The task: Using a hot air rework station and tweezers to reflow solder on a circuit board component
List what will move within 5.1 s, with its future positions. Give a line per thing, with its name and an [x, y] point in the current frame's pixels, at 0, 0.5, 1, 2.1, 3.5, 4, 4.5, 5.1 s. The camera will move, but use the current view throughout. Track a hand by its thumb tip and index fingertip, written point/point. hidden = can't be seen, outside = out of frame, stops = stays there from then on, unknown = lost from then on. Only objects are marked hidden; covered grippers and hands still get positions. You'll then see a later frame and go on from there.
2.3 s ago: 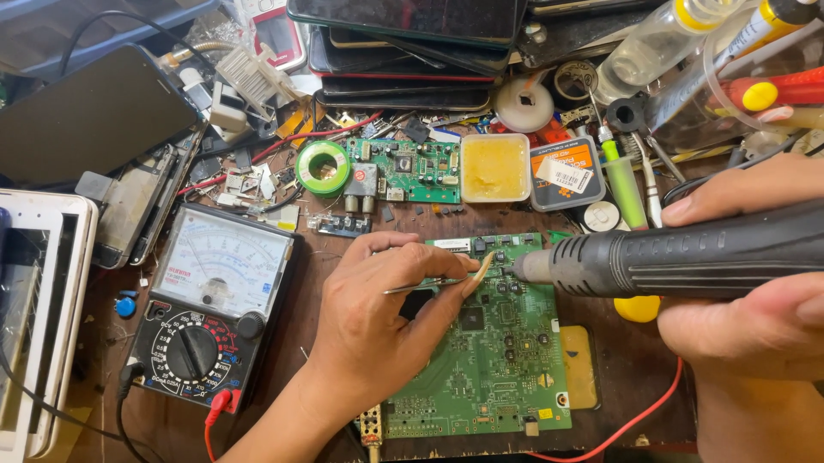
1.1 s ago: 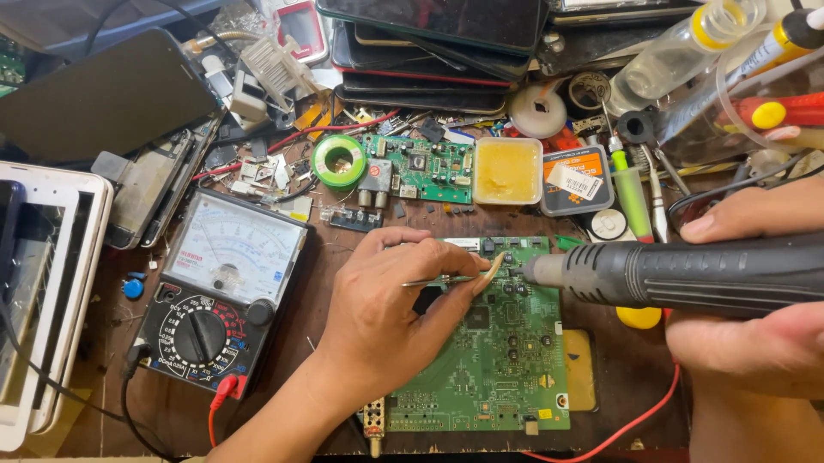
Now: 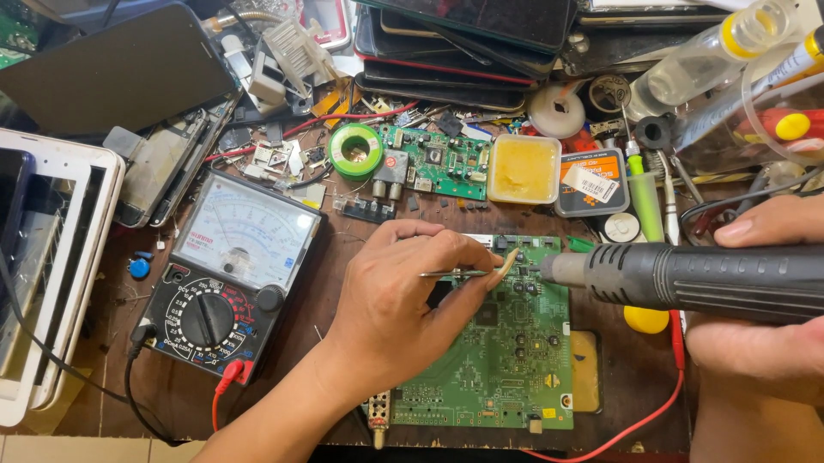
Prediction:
black hot air gun: [693, 278] [695, 279] [693, 278] [701, 276] [715, 277] [711, 278] stops
metal tweezers: [466, 274] [447, 261] [451, 263] [453, 264] [465, 273] stops

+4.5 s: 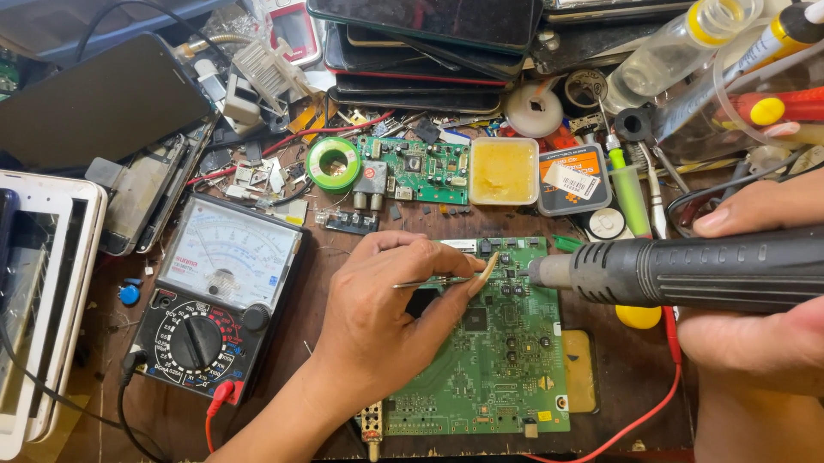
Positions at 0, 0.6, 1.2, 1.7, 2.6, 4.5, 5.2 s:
black hot air gun: [688, 273] [687, 272] [687, 272] [692, 268] [739, 256] hidden [706, 247]

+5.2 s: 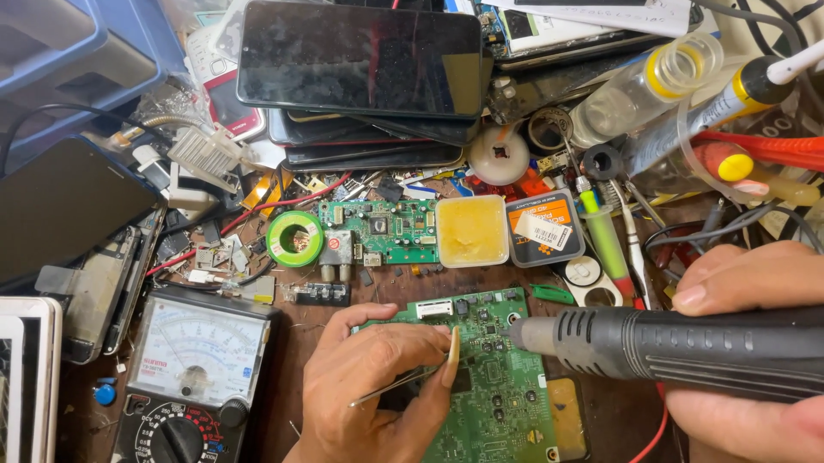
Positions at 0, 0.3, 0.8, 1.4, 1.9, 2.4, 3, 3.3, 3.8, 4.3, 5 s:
metal tweezers: [404, 381] [405, 381] [408, 377] [402, 374] [399, 372] [419, 382] [422, 381] [423, 379] stops
left hand: [447, 357]/[445, 362] [444, 362]/[446, 359] [451, 363]/[443, 361] [444, 364]/[437, 357] [440, 367]/[411, 365] [456, 375]/[435, 371] [462, 373]/[448, 362] stops
right hand: outside/[690, 381] [810, 429]/[714, 327] outside/[724, 329] outside/[710, 323] outside/[708, 328] outside/[717, 326] outside/[709, 325] outside/[710, 322] outside/[711, 324] outside/[710, 329] outside/[712, 323]

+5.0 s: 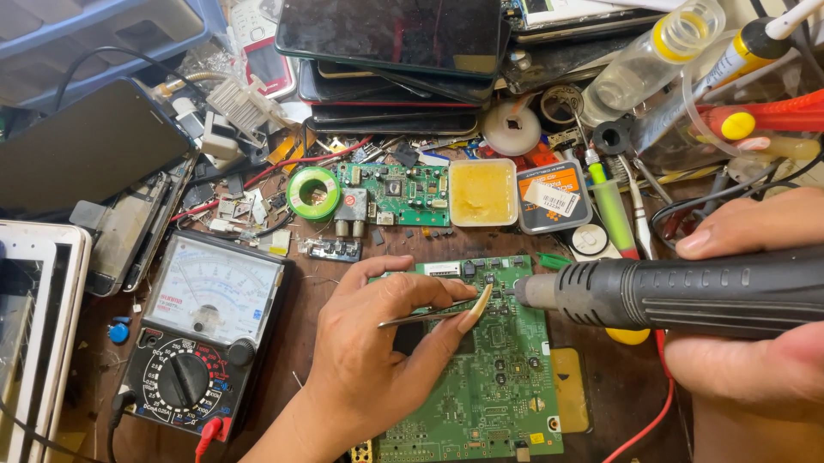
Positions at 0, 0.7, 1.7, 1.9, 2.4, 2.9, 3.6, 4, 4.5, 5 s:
black hot air gun: [678, 296] [677, 297] [678, 298] [678, 299] [679, 298] [679, 297] [670, 294] [662, 300] stops
left hand: [469, 313]/[457, 301] [468, 313]/[456, 301] [469, 311]/[456, 303] [470, 311]/[455, 303] [470, 312]/[455, 302] [462, 309]/[447, 299] [456, 310]/[442, 301] [454, 308]/[440, 303] [451, 308]/[437, 306] [447, 310]/[430, 309]
right hand: outside/[714, 270] outside/[709, 270] outside/[709, 267] [823, 348]/[713, 273] outside/[711, 269] outside/[714, 271] [816, 329]/[698, 268] [784, 346]/[766, 291] [813, 332]/[696, 271] [802, 322]/[681, 276]

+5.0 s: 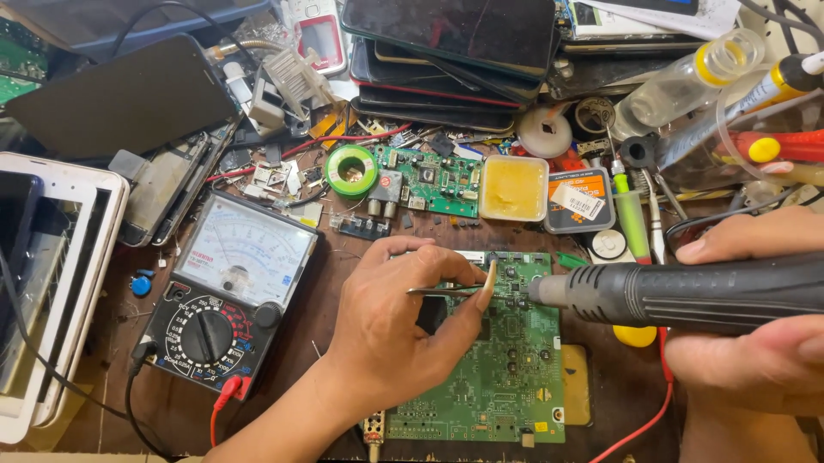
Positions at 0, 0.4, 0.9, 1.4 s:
right hand: outside/[701, 279] outside/[718, 283] outside/[719, 287] outside/[711, 285]

